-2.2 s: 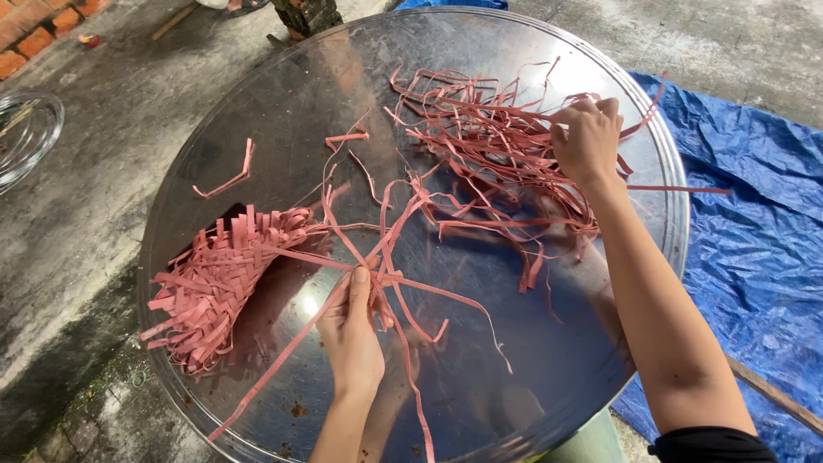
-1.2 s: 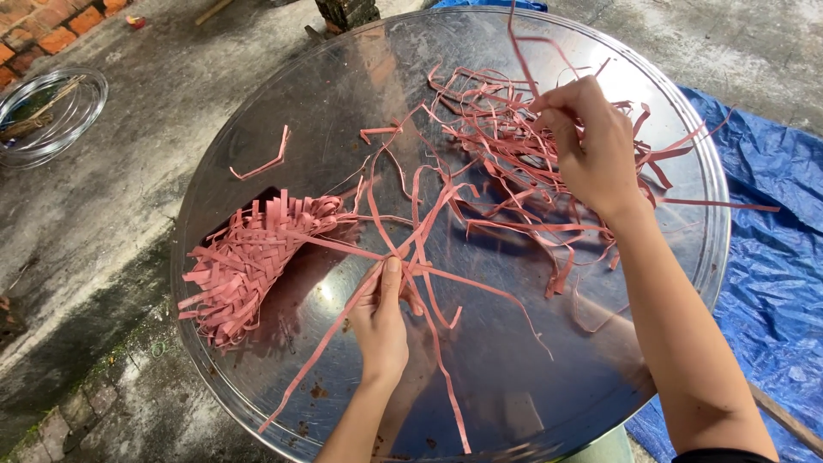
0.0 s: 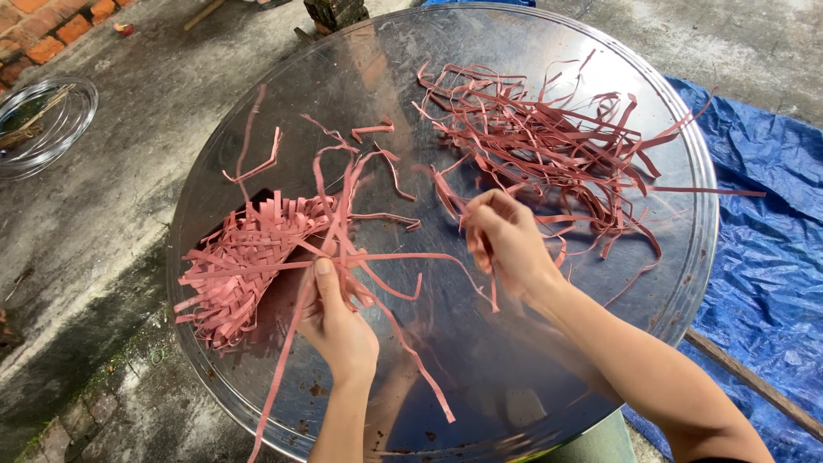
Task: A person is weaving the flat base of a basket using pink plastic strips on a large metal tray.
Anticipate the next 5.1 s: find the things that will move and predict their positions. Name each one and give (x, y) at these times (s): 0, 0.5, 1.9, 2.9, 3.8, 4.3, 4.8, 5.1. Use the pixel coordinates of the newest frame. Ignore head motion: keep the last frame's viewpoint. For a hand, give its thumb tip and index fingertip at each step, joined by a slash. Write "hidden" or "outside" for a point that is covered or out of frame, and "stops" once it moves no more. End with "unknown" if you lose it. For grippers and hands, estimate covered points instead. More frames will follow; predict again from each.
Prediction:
star-shaped weave of pink strips: (334, 261) (419, 267) (432, 268) (429, 267) (414, 261) stops
single long pink plastic strip: (465, 216) (460, 203) (496, 186) (500, 199) (479, 220) (466, 227) (461, 232) (458, 231)
left hand: (323, 265)/(342, 254) (410, 270)/(427, 303) (428, 270)/(446, 280) (424, 269)/(441, 284) (406, 266)/(423, 269) stops
right hand: (469, 220)/(469, 220) (460, 216)/(471, 213) (485, 212)/(499, 191) (495, 224)/(490, 214) (451, 256)/(440, 248) (440, 257)/(435, 258) (440, 260)/(441, 264) (440, 263)/(438, 266)

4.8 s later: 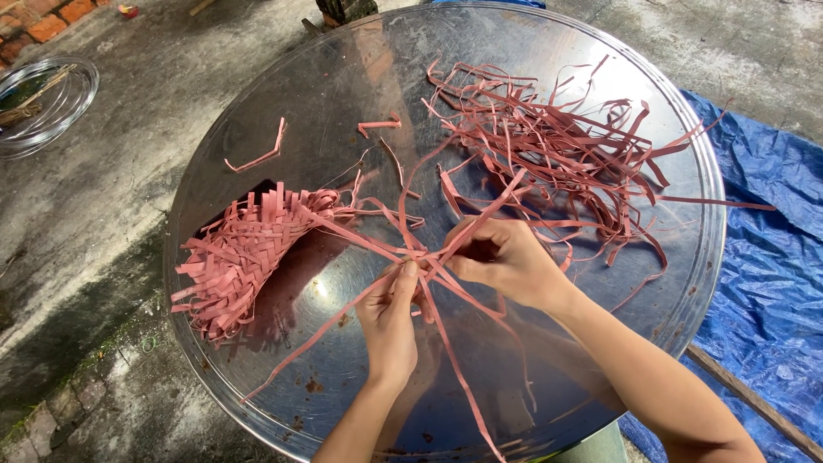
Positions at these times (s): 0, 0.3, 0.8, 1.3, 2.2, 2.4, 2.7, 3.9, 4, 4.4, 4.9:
single long pink plastic strip: (467, 231) (464, 231) (458, 238) (453, 239) (451, 233) (458, 252) (455, 249) (448, 252) (446, 251) (450, 240) (443, 256)
left hand: (412, 266)/(432, 264) (414, 265)/(425, 263) (408, 261)/(417, 270) (403, 261)/(406, 256) (397, 257)/(405, 259) (416, 264)/(421, 261) (422, 260)/(430, 266) (428, 258)/(438, 264) (426, 254)/(438, 262) (398, 247)/(418, 257) (396, 255)/(414, 263)
right hand: (444, 260)/(445, 263) (444, 262)/(442, 265) (432, 271)/(434, 271) (423, 262)/(426, 256) (450, 238)/(451, 226) (451, 244)/(451, 247) (458, 243)/(461, 248) (437, 243)/(431, 232) (436, 239)/(433, 234) (445, 235)/(449, 236) (441, 254)/(441, 260)

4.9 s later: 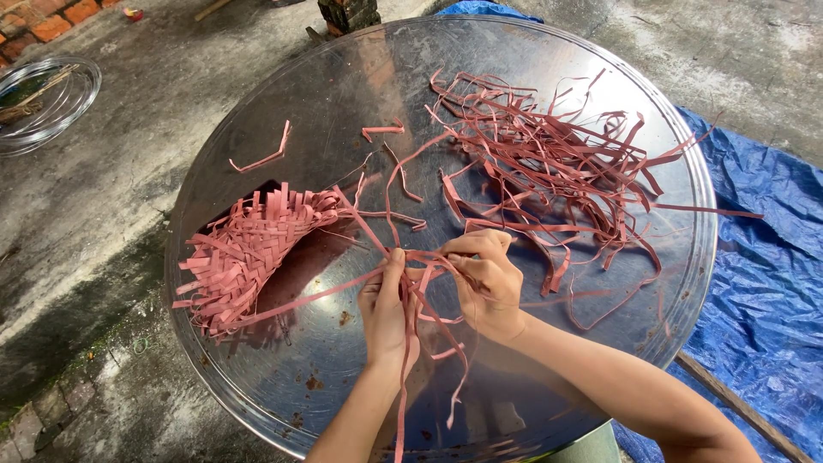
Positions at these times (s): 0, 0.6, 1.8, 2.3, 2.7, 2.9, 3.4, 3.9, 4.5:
star-shaped weave of pink strips: (411, 268) (420, 267) (426, 272) (429, 273) (430, 272) (429, 270) (434, 296) (429, 302) (437, 301)
single long pink plastic strip: (445, 261) (439, 251) (432, 240) (432, 242) (436, 235) (437, 236) (449, 275) hidden hidden
left hand: (397, 260)/(414, 269) (414, 249)/(429, 256) (429, 284)/(429, 255) (435, 283)/(436, 257) (439, 292)/(436, 259) (439, 289)/(436, 262) (437, 323)/(442, 278) (441, 315)/(437, 294) (365, 277)/(289, 254)
right hand: (443, 259)/(442, 266) (436, 244)/(441, 243) (451, 294)/(432, 244) (450, 294)/(434, 253) (459, 282)/(440, 232) (460, 281)/(443, 240) (470, 314)/(457, 246) (439, 316)/(435, 297) (442, 323)/(449, 311)

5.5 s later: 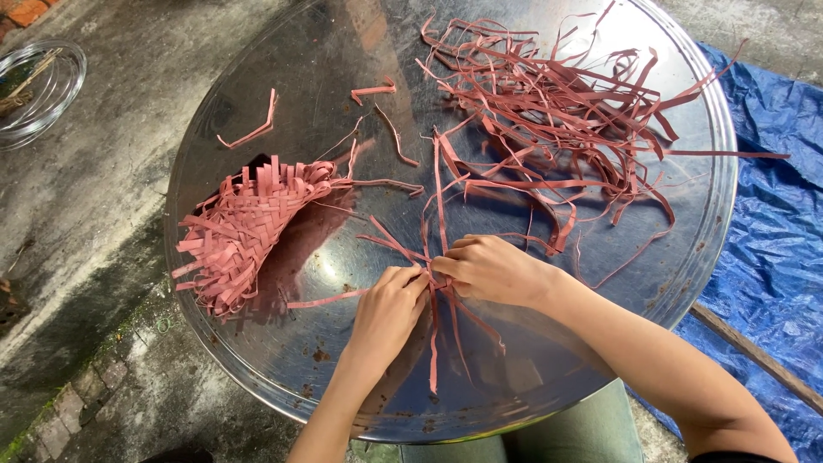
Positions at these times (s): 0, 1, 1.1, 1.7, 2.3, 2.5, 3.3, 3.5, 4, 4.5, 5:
right hand: (455, 282)/(453, 277) (450, 264)/(447, 267) (450, 264)/(446, 266) (450, 267)/(441, 264) (448, 270)/(449, 270) (449, 270)/(448, 270) (450, 268)/(447, 269) (450, 266)/(442, 266) (458, 281)/(450, 273) (454, 283)/(452, 272) (452, 287)/(449, 269)

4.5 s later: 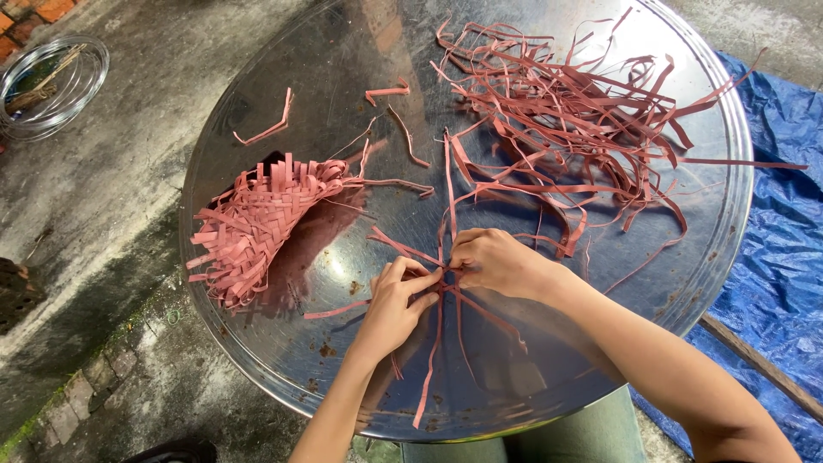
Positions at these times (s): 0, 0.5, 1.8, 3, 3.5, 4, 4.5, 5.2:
left hand: (437, 297)/(443, 276) (447, 301)/(439, 272) (467, 299)/(459, 264) (461, 299)/(464, 270) (462, 300)/(466, 272) (468, 302)/(464, 273) (467, 301)/(461, 271) (441, 296)/(447, 286)
right hand: (462, 285)/(460, 273) (460, 289)/(457, 271) (504, 272)/(506, 262) (502, 280)/(505, 281) (496, 289)/(493, 280) (478, 280)/(485, 277) (474, 273)/(479, 267) (458, 288)/(465, 285)

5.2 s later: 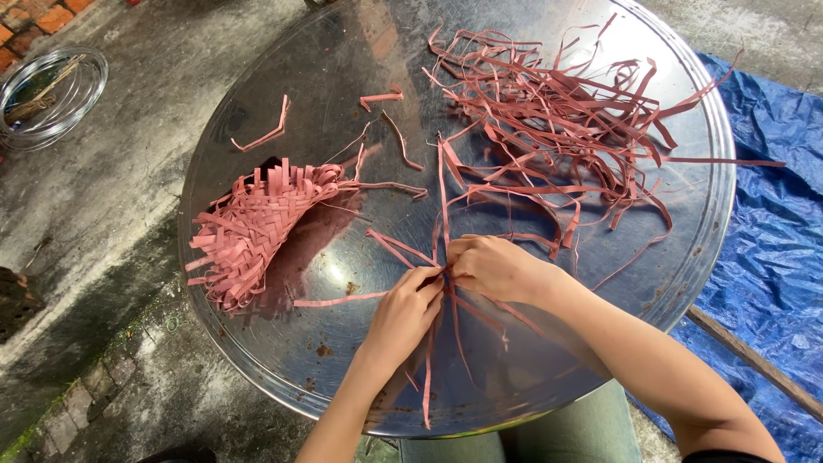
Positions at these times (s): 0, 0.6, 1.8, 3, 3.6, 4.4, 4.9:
left hand: (439, 295)/(444, 286) (440, 295)/(433, 268) (438, 291)/(432, 278) (427, 297)/(439, 277) (426, 297)/(440, 277) (435, 294)/(438, 279) (435, 292)/(429, 272)
right hand: (455, 287)/(462, 284) (460, 280)/(447, 265) (455, 282)/(443, 273) (456, 279)/(448, 273) stops

